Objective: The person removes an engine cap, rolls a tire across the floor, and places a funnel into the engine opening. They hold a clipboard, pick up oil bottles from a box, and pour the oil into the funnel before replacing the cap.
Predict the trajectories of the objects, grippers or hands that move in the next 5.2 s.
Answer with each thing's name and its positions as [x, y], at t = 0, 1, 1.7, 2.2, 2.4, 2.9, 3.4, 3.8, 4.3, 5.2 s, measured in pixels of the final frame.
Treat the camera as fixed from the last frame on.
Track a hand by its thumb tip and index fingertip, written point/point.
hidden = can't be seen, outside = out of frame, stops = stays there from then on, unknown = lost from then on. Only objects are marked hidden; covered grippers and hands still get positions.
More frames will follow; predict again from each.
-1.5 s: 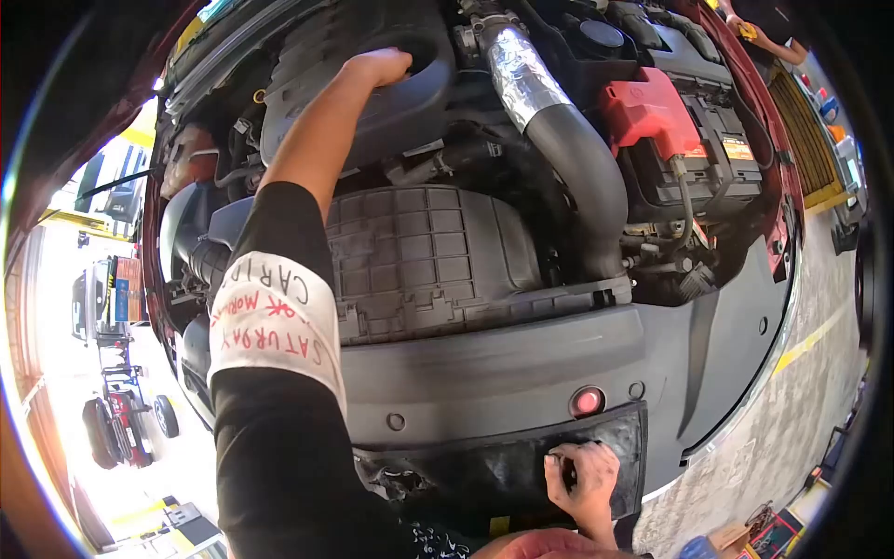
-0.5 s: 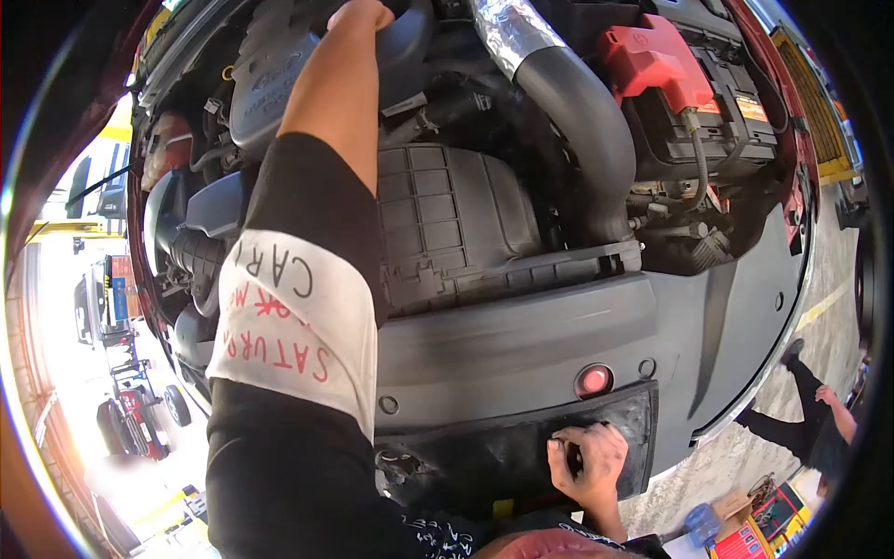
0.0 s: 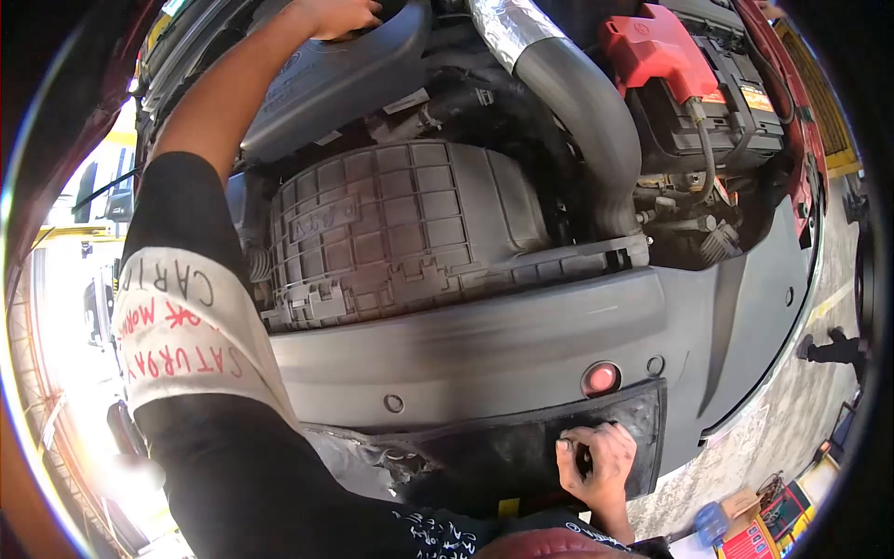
left hand: [350, 37]/[360, 30] [271, 104]/[259, 66] [314, 552]/[309, 545] [322, 542]/[326, 534] [316, 536]/[318, 530] [311, 504]/[318, 507] [274, 458]/[281, 457] [212, 421]/[218, 421] [213, 429]/[219, 430] [216, 468]/[220, 467]
right hand: [561, 441]/[571, 439] [561, 445]/[568, 445] [367, 548]/[374, 533] [332, 498]/[335, 492] [371, 452]/[388, 451] [332, 409]/[336, 406] [251, 363]/[255, 359] [238, 366]/[243, 366] [198, 342]/[202, 340] [201, 405]/[203, 405]

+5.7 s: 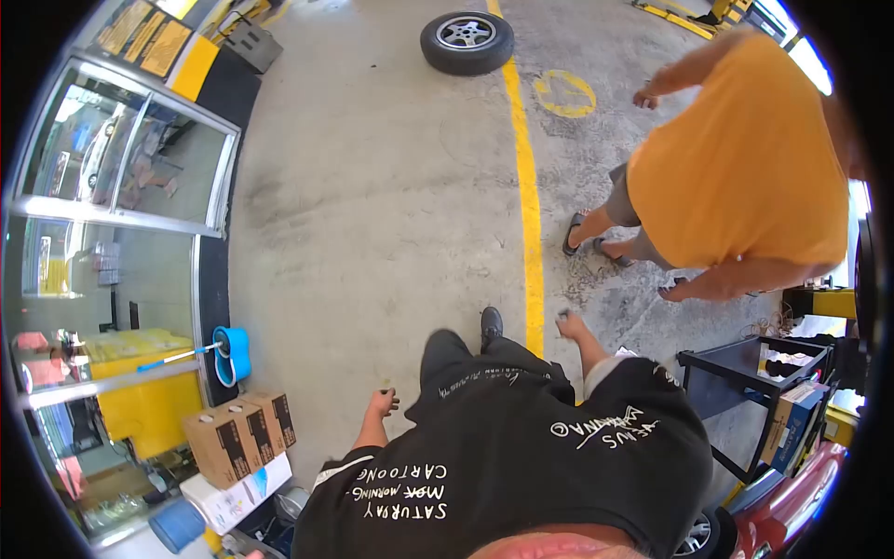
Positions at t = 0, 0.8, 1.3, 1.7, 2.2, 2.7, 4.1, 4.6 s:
tire with silver five-spoke rim: [467, 42] [467, 42] [467, 42] [467, 41] [449, 30] [439, 21] [449, 61] [443, 101]
left hand: [394, 388]/[395, 393] [365, 25]/[363, 29] outside [456, 27]/[462, 26] [450, 14]/[448, 14] outside [459, 33]/[474, 40] [474, 81]/[486, 89]
right hand: [555, 318]/[561, 308] [453, 112]/[454, 119] [455, 15]/[454, 22] [457, 29]/[460, 39] [452, 19]/[444, 25] [456, 27]/[454, 37] [422, 30]/[417, 38] [428, 77]/[409, 84]

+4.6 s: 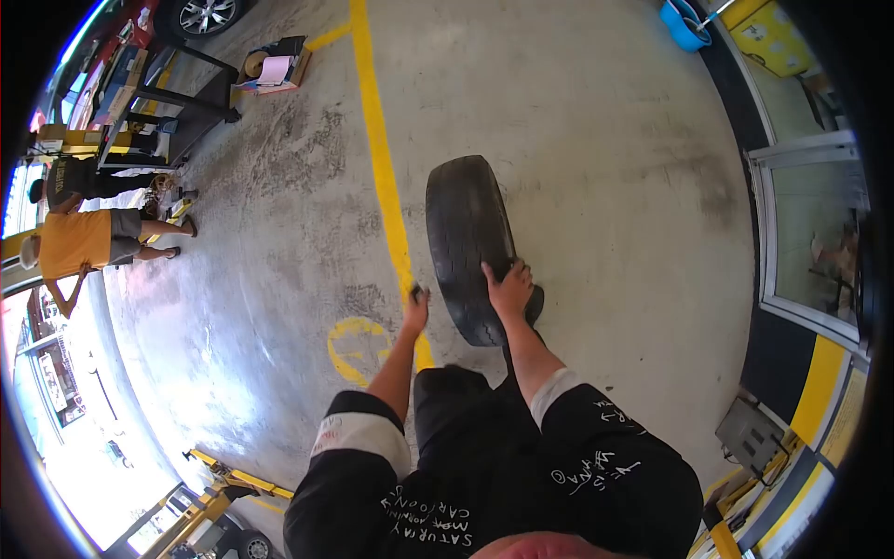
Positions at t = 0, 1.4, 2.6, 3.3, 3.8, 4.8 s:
tire with silver five-spoke rim: [471, 249] [413, 8] outside outside outside outside
left hand: [427, 289]/[415, 284] [378, 15]/[377, 20] outside outside outside outside
right hand: [487, 264]/[522, 259] outside outside outside outside outside

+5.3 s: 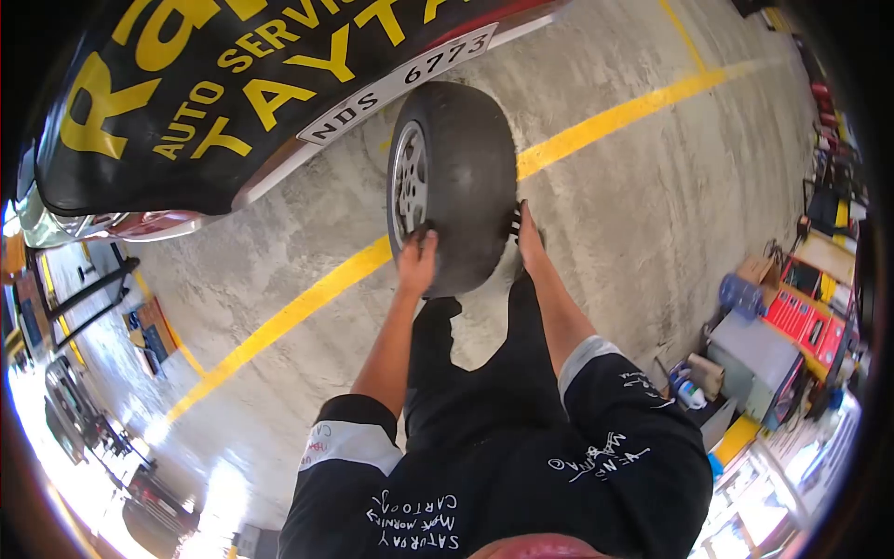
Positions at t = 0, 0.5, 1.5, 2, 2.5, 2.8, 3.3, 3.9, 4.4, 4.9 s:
tire with silver five-spoke rim: [453, 186] [487, 157] [469, 146] stops
left hand: [433, 234]/[429, 227] [512, 268]/[498, 261] [390, 367]/[395, 367] [456, 78]/[473, 36] [378, 204]/[378, 145] [300, 360]/[287, 325] [249, 389]/[263, 385] [185, 393]/[200, 374] [184, 411]/[196, 406] [172, 426]/[178, 422]
right hand: [525, 196]/[509, 199] [575, 127]/[572, 138] [592, 202]/[597, 198] [698, 214]/[696, 202] [625, 137]/[613, 85] [277, 390]/[254, 354] [454, 223]/[454, 201] [214, 222]/[227, 209] [138, 301]/[148, 300] [118, 338]/[123, 331]

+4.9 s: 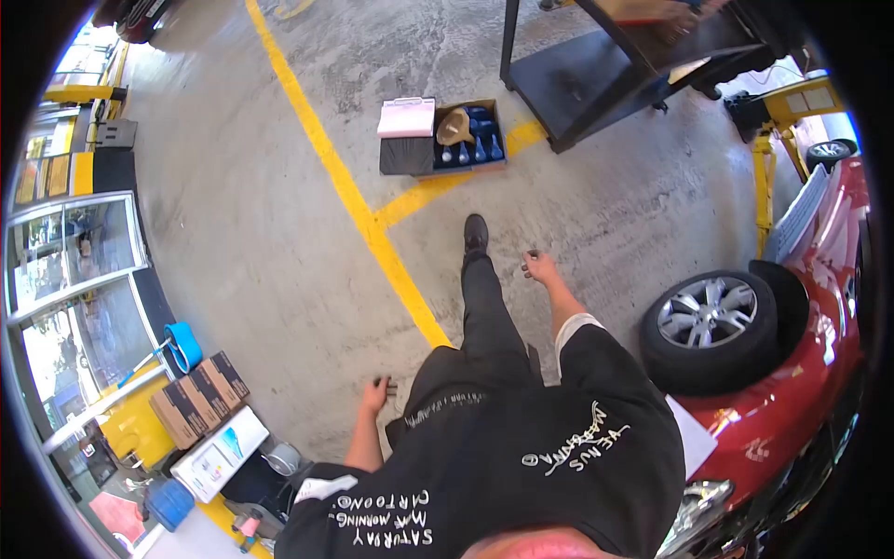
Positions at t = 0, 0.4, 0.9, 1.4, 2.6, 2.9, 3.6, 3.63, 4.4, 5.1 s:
black oil filler cap: hidden hidden hidden hidden hidden hidden hidden hidden outside [752, 524]
yellow plastic funnel: [454, 127] [454, 127] [457, 126] [479, 279] outside outside outside outside outside outside
left hand: [386, 375]/[390, 377] [357, 371]/[363, 381] [296, 296]/[303, 307] [336, 181]/[337, 191] outside outside outside outside outside [753, 517]/[752, 514]
right hand: [522, 247]/[526, 249] [459, 147]/[475, 143] [465, 131]/[473, 134] [479, 321]/[488, 311] outside outside outside outside outside outside

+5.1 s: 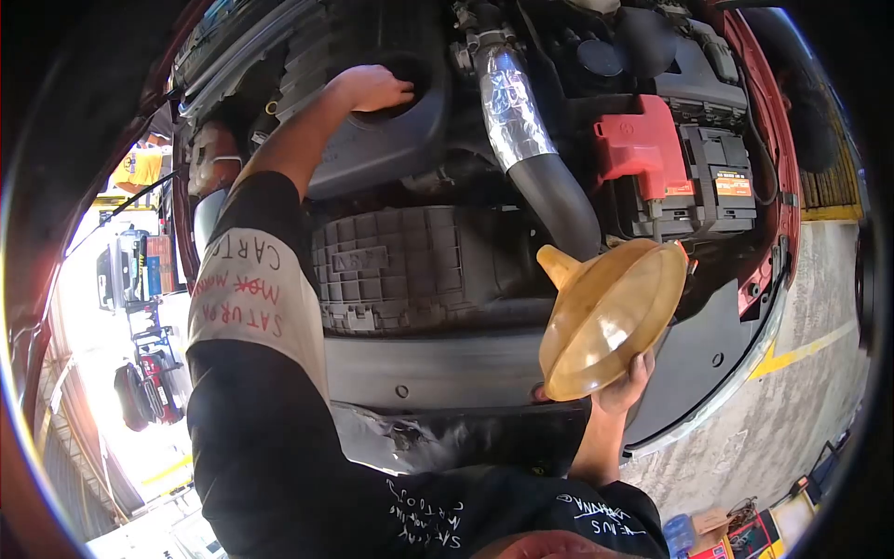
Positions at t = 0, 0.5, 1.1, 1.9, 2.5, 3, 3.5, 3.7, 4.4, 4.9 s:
black oil filler cap: [401, 89] [322, 81] [258, 318] [268, 324] [286, 355] [388, 479] [402, 520] [412, 526] [516, 485] [508, 497]
yellow plastic funnel: [610, 317] [568, 168] [366, 70] [367, 76] [378, 83] stops
left hand: [389, 99]/[410, 95] [337, 83]/[330, 67] [262, 328]/[276, 312] [271, 329]/[284, 319] [291, 360]/[301, 349] [398, 474]/[405, 459] [415, 497]/[422, 485] [421, 508]/[430, 498] [404, 508]/[397, 494] [446, 511]/[449, 513]
right hand: [641, 357]/[626, 318] [636, 235]/[625, 208] [407, 52]/[412, 71] [401, 58]/[414, 70] [390, 98]/[411, 71] [401, 509]/[398, 466] [399, 526]/[411, 504] [421, 529]/[429, 510] [532, 472]/[545, 446] [528, 489]/[540, 474]

